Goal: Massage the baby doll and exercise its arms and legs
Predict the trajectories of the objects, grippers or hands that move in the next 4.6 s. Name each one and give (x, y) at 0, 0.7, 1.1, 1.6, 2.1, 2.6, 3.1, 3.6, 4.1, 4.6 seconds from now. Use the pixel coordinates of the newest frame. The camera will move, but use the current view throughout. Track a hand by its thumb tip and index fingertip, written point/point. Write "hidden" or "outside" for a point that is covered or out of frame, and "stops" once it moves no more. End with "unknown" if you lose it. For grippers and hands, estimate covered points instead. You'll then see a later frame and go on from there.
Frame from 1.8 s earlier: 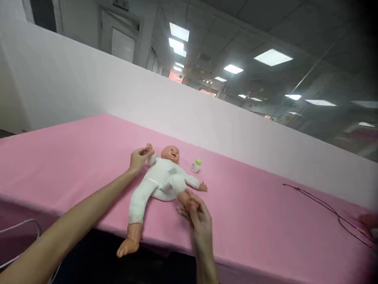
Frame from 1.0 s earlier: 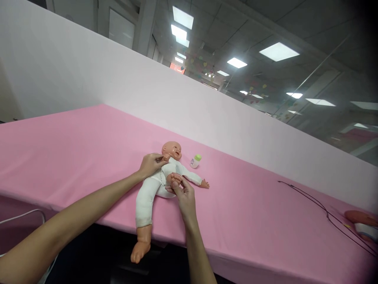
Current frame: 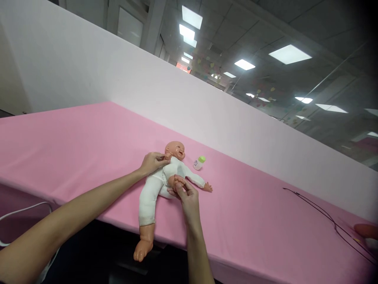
left hand: (171, 162)/(170, 160) (167, 152)/(166, 150) (170, 157)/(168, 157) (154, 141)/(152, 146) (169, 156)/(167, 155) (156, 142)/(154, 146) (161, 146)/(159, 151) (166, 151)/(165, 150) (156, 142)/(154, 150) (167, 152)/(166, 150)
right hand: (177, 181)/(175, 175) (196, 203)/(191, 195) (178, 189)/(176, 181) (199, 238)/(194, 224) (183, 196)/(181, 188) (195, 229)/(191, 216) (185, 208)/(182, 197) (198, 217)/(193, 206) (190, 211)/(185, 201) (189, 200)/(183, 191)

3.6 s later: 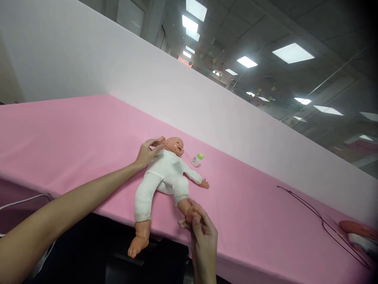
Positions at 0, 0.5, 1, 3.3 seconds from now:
left hand: (163, 146)/(162, 145) (153, 137)/(151, 145) (165, 147)/(163, 145) (136, 139)/(135, 134)
right hand: (193, 212)/(189, 201) (185, 206)/(181, 195) (184, 195)/(180, 186) (218, 235)/(203, 219)

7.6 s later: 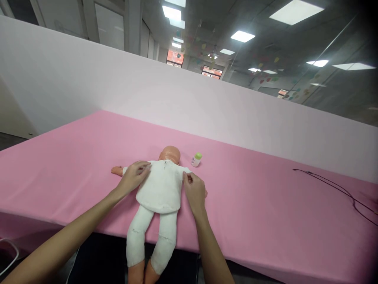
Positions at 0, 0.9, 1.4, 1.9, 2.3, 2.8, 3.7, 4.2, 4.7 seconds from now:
left hand: (151, 169)/(153, 167) (190, 151)/(195, 154) (192, 145)/(198, 148) (169, 141)/(179, 146) (158, 170)/(160, 173) (157, 173)/(160, 177) (157, 182)/(158, 187) (156, 190)/(154, 198) unknown
right hand: (183, 174)/(180, 180) (201, 161)/(198, 153) (194, 153)/(193, 147) (170, 156)/(176, 145) (172, 172)/(170, 173) (172, 176)/(168, 176) (168, 187)/(165, 187) (167, 192)/(163, 189) (166, 197)/(162, 196)

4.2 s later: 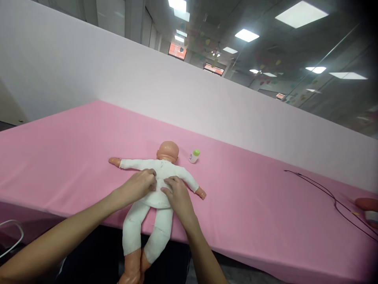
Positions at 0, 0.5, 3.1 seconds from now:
right hand: (164, 185)/(161, 183) (163, 190)/(159, 189) (163, 192)/(159, 194)

